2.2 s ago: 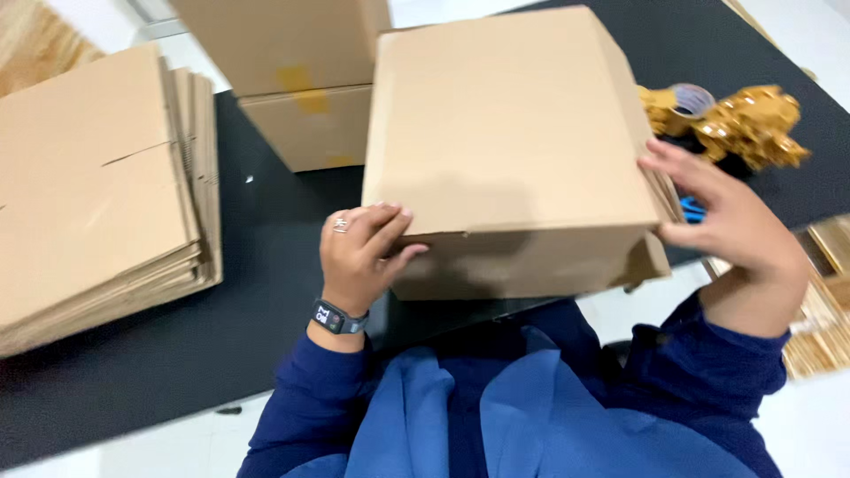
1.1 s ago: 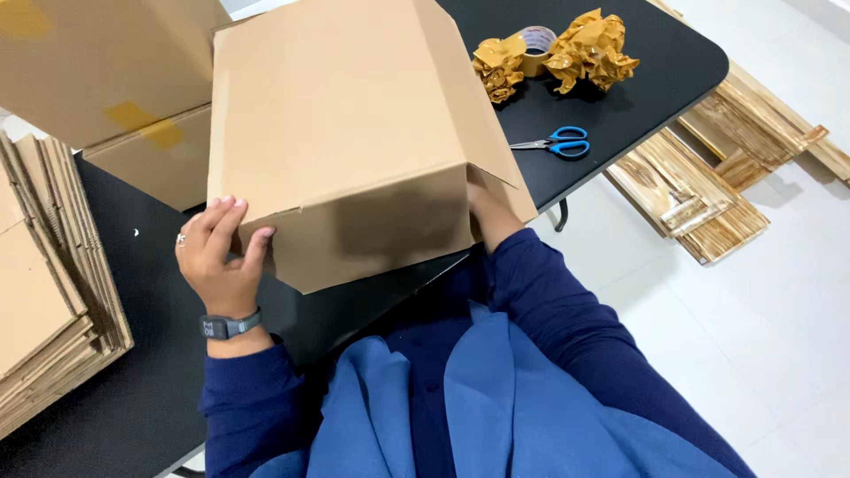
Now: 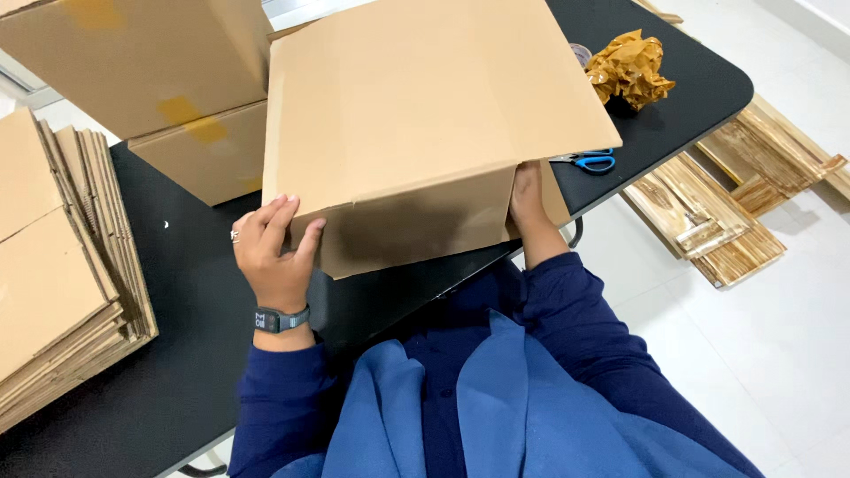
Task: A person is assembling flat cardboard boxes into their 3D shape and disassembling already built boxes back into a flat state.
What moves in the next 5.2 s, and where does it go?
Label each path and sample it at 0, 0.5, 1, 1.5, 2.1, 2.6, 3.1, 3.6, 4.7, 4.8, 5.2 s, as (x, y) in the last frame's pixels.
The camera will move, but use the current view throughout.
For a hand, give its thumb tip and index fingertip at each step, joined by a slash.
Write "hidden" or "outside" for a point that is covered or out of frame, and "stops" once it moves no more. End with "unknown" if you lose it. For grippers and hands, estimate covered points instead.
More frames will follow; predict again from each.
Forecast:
plain cardboard box with printed logo: (418, 126) (411, 132) (409, 135) (409, 135) (398, 126) (416, 107) (436, 87) (438, 89) (430, 91) (424, 87) (413, 86)
left hand: (325, 216)/(298, 200) (319, 221)/(289, 205) (311, 227)/(280, 215) (305, 229)/(281, 212) (279, 235)/(251, 219) (276, 238)/(244, 230) (307, 213)/(282, 185) (321, 214)/(302, 178) (412, 238)/(376, 188) (410, 237)/(374, 189) (406, 239)/(371, 199)
right hand: (505, 157)/(501, 148) (563, 176)/(560, 178) (575, 203)/(561, 200) (635, 171)/(585, 185) (575, 124)/(573, 131) (597, 155)/(597, 157) (503, 226)/(522, 197) (429, 234)/(452, 226) (486, 74)/(482, 73) (486, 65)/(478, 69) (511, 71)/(499, 66)

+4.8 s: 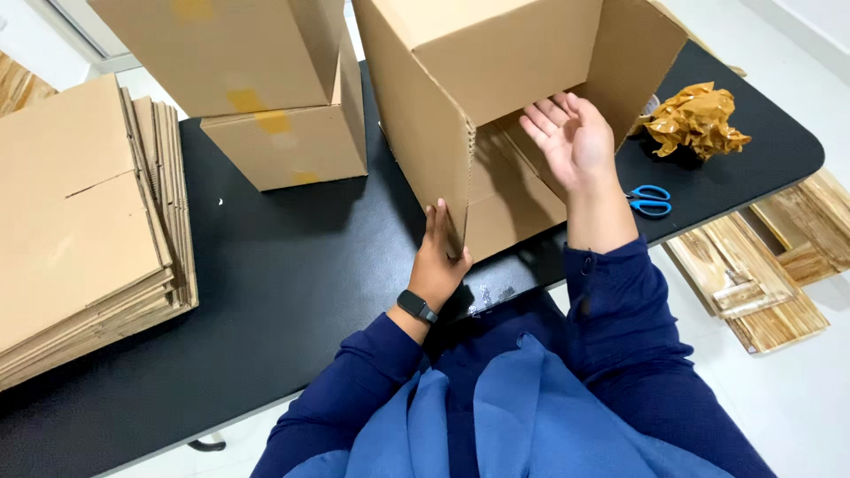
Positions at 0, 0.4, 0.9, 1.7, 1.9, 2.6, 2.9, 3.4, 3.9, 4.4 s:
plain cardboard box with printed logo: (505, 106) (496, 104) (501, 100) (536, 91) (535, 84) (557, 117) (588, 115) (590, 126) (524, 232) (499, 239)
left hand: (465, 249)/(439, 197) (457, 250)/(431, 206) (461, 255)/(434, 210) (450, 227)/(468, 175) (441, 231)/(473, 184) (455, 269)/(492, 228) (478, 284)/(475, 269) (530, 198)/(529, 186) (366, 209)/(383, 215) (305, 260)/(339, 258)
right hand: (570, 93)/(556, 96) (605, 104)/(586, 96) (663, 64)/(640, 21) (643, 107)/(660, 87) (667, 107)/(670, 90) (665, 130)/(709, 104) (718, 158)/(782, 143) (609, 219)/(701, 222) (789, 170)/(706, 146) (675, 182)/(639, 164)

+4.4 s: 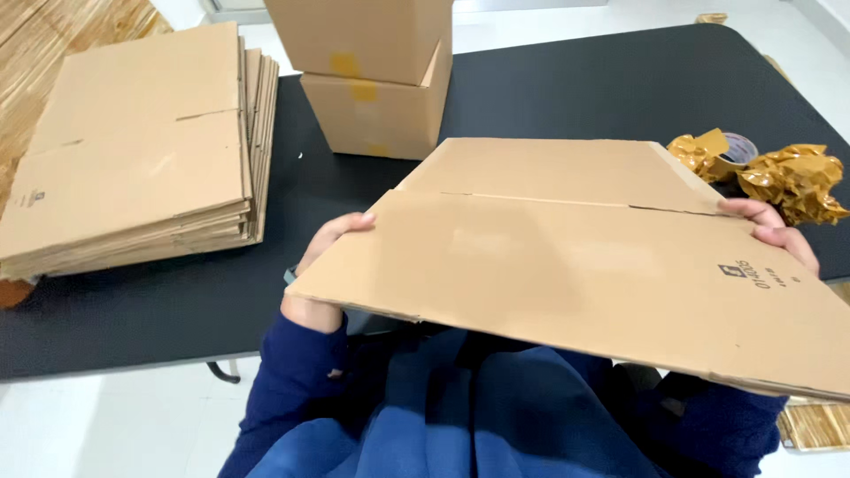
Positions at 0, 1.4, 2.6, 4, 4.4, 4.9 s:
plain cardboard box with printed logo: (558, 246) (398, 70) (172, 138) (124, 140) (120, 130) (120, 127)
taped cardboard box: (359, 37) (359, 37) (359, 37) (359, 37) (359, 37) outside
left hand: (370, 219)/(400, 226) (89, 42)/(114, 35) (10, 201)/outside (129, 231)/(112, 212) (189, 209)/(160, 180) (238, 18)/(203, 8)

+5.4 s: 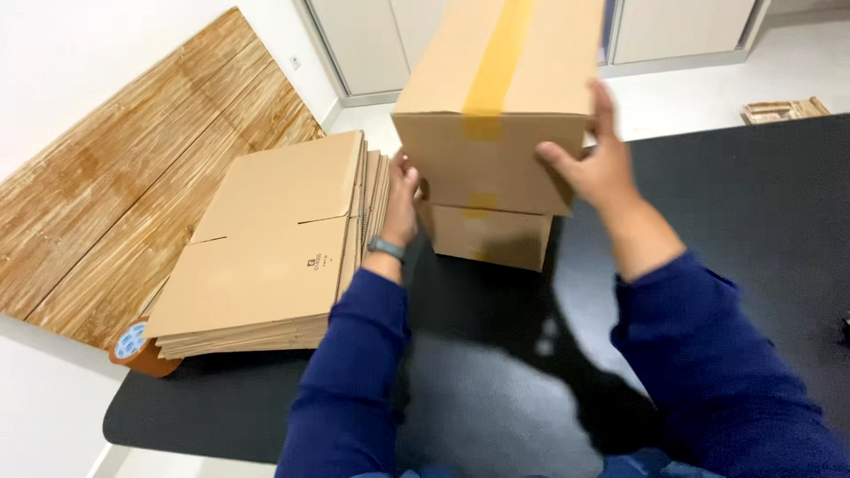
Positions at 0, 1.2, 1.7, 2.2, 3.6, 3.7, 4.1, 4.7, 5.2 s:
taped cardboard box: (502, 100) (738, 288) (743, 282) (738, 271) (571, 286) (564, 284) (563, 288) (600, 283) (607, 280)
taped cardboard box: (491, 235) (491, 235) (513, 165) (500, 148) (491, 149) stops
strip of yellow packing tape: (501, 60) (501, 60) (501, 60) (501, 60) (501, 60) (501, 60) (558, 234) (562, 231) (543, 239)
left hand: (415, 172)/(407, 149) (545, 260)/(540, 241) (537, 206)/(527, 189) (445, 193)/(446, 168) (497, 334)/(484, 307) (494, 333)/(482, 306) (492, 333)/(480, 307) (534, 331)/(515, 306) (535, 340)/(514, 299)
right hand: (543, 150)/(595, 83) (765, 399)/outside (765, 399)/outside (770, 407)/outside (650, 324)/(675, 292) (723, 268)/(745, 253) (705, 227)/(709, 231) (594, 257)/(616, 245) (495, 288)/(504, 280)

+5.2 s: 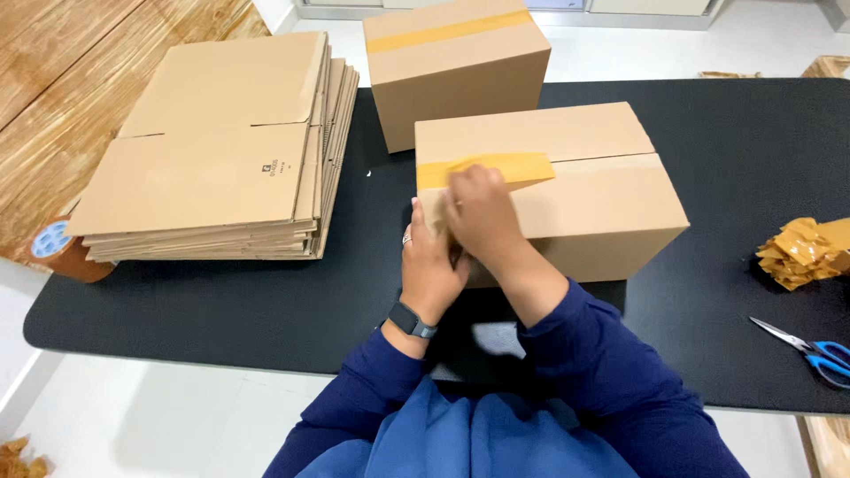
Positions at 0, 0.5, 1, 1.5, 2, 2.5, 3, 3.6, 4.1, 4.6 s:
strip of yellow packing tape: (494, 169) (461, 165) (545, 124) (511, 98) (411, 155) (426, 122) (410, 142) (397, 159) (419, 222) (496, 238)
left hand: (474, 247)/(459, 207) (485, 221)/(451, 154) (519, 199)/(517, 123) (425, 138)/(420, 120) (349, 133)/(367, 129) (419, 115)/(407, 91) (382, 142)/(386, 144) (381, 162)/(373, 147) (392, 255)/(355, 221) (517, 259)/(488, 218)
right hand: (441, 197)/(451, 191) (473, 200)/(469, 175) (601, 137)/(618, 87) (578, 95)/(597, 72) (433, 153)/(443, 136) (433, 163)/(446, 168) (433, 155)/(427, 155) (414, 165)/(413, 167) (452, 231)/(449, 227) (513, 259)/(511, 245)

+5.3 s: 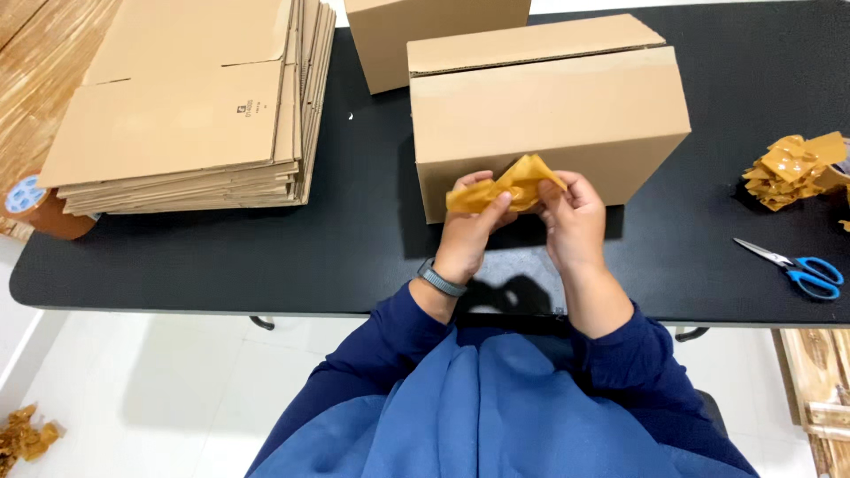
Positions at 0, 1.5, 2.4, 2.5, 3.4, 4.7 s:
strip of yellow packing tape: (507, 189) (515, 206) (835, 175) outside (798, 165) (765, 154)
left hand: (505, 195)/(490, 172) (501, 202)/(478, 178) (540, 242)/(546, 229) (541, 242)/(547, 232) (560, 259)/(567, 246) (402, 177)/(407, 173)
right hand: (544, 179)/(548, 174) (536, 205)/(541, 188) (838, 191)/outside outside (748, 173)/(778, 158) (742, 167)/(786, 144)

